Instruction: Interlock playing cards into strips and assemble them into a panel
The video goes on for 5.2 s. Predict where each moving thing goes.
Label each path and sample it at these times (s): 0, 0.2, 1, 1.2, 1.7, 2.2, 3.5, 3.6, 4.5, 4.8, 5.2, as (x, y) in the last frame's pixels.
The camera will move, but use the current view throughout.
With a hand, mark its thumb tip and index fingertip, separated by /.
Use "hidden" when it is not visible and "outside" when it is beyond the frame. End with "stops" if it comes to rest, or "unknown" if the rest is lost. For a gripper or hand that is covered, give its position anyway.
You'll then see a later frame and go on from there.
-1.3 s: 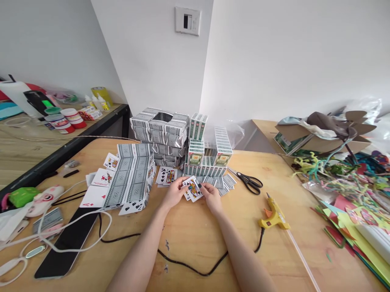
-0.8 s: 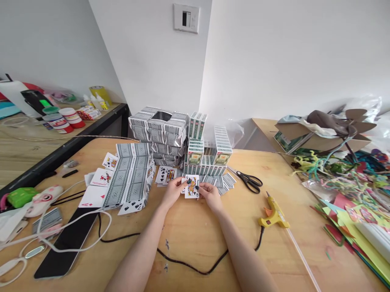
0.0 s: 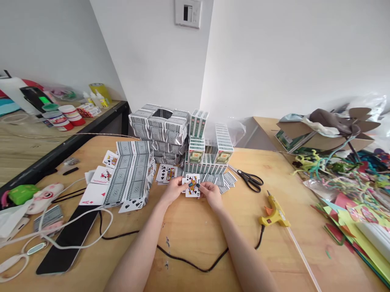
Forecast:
right hand: (199, 185)/(199, 190) (199, 185)/(198, 190) (201, 185)/(201, 188) (200, 187)/(202, 190) (201, 185)/(202, 188) (201, 187)/(204, 195) (202, 189)/(202, 196) (199, 191)/(197, 198) (197, 192)/(190, 184) (200, 190)/(195, 184) (196, 192)/(190, 186)

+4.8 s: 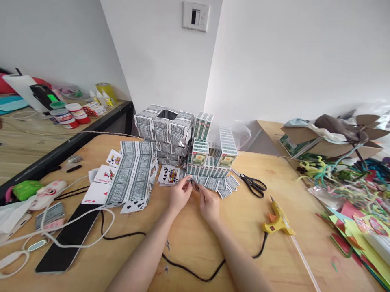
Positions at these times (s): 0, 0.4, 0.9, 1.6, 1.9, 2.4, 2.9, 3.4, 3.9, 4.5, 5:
left hand: (191, 185)/(193, 180) (191, 183)/(193, 181) (193, 186)/(195, 183) (191, 186)/(194, 180) (190, 186)/(193, 183) (192, 186)/(194, 185) (193, 184)/(196, 183) (194, 187)/(193, 188) (195, 186)/(193, 192) (195, 184)/(196, 187) (194, 185)/(196, 177)
right hand: (203, 193)/(197, 187) (198, 195)/(193, 189) (206, 189)/(202, 190) (203, 190)/(204, 200) (203, 190)/(205, 199) (202, 190)/(205, 200) (203, 187)/(202, 193) (202, 188)/(204, 196) (203, 188)/(204, 195) (205, 188)/(206, 185) (206, 187)/(206, 183)

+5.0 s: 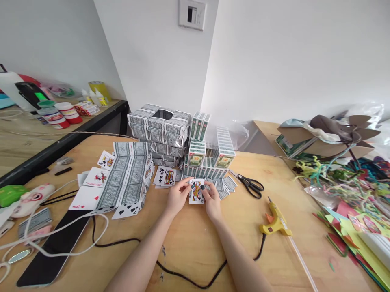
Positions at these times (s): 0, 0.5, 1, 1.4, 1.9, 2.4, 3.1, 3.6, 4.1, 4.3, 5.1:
pair of playing cards with queen of spades: (196, 191) (196, 191) (196, 191) (197, 192) (197, 193) (197, 194) (197, 197) (197, 197) (194, 201) (194, 200) (193, 196)
left hand: (191, 186)/(193, 178) (191, 186)/(193, 179) (192, 186)/(193, 179) (192, 187)/(193, 180) (192, 187)/(193, 179) (191, 187)/(195, 184) (192, 189)/(195, 189) (191, 190)/(194, 189) (190, 192)/(194, 193) (191, 191)/(195, 191) (192, 186)/(193, 187)

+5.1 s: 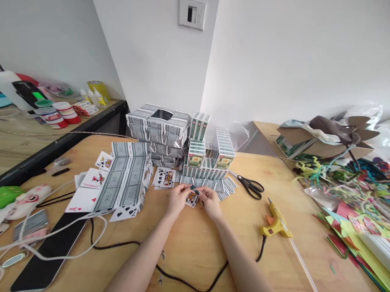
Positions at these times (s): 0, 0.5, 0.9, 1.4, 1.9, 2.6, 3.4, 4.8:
pair of playing cards with queen of spades: (193, 197) (191, 199) (190, 188) (191, 189) (195, 184) (192, 187) (195, 191) (196, 196)
left hand: (192, 188)/(193, 188) (189, 187)/(190, 191) (192, 187)/(188, 180) (191, 188)/(190, 186) (192, 186)/(191, 185) (186, 185)/(190, 183) (190, 189)/(194, 190) (189, 191)/(194, 190)
right hand: (197, 192)/(196, 194) (195, 194)/(193, 195) (198, 189)/(198, 192) (199, 189)/(200, 192) (202, 187)/(203, 189) (193, 195)/(195, 192) (202, 189)/(202, 188) (202, 192)/(202, 191)

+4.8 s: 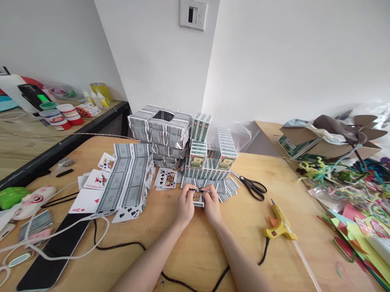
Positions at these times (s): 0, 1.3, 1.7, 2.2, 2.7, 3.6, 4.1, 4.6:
left hand: (191, 192)/(196, 190) (193, 188)/(194, 190) (192, 186)/(193, 192) (194, 190)/(193, 196) (190, 187)/(190, 194) (197, 196)/(201, 190) (191, 189)/(193, 186) (192, 191)/(192, 180)
right hand: (204, 193)/(204, 192) (200, 190)/(200, 195) (199, 192)/(199, 196) (198, 193)/(199, 197) (199, 196)/(196, 195) (208, 193)/(204, 189) stops

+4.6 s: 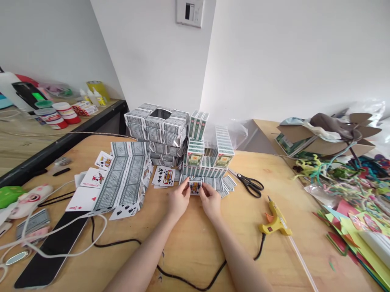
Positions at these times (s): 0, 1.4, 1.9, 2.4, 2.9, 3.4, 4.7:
left hand: (189, 189)/(190, 178) (184, 186)/(190, 179) (187, 186)/(186, 180) (196, 196)/(197, 195) (193, 197)/(193, 197) (193, 198)/(193, 198) (192, 186)/(198, 189)
right hand: (200, 188)/(199, 186) (197, 189)/(196, 186) (205, 185)/(205, 179) (202, 187)/(201, 179) (199, 188)/(199, 179) (196, 191)/(196, 181) (196, 193)/(202, 179)

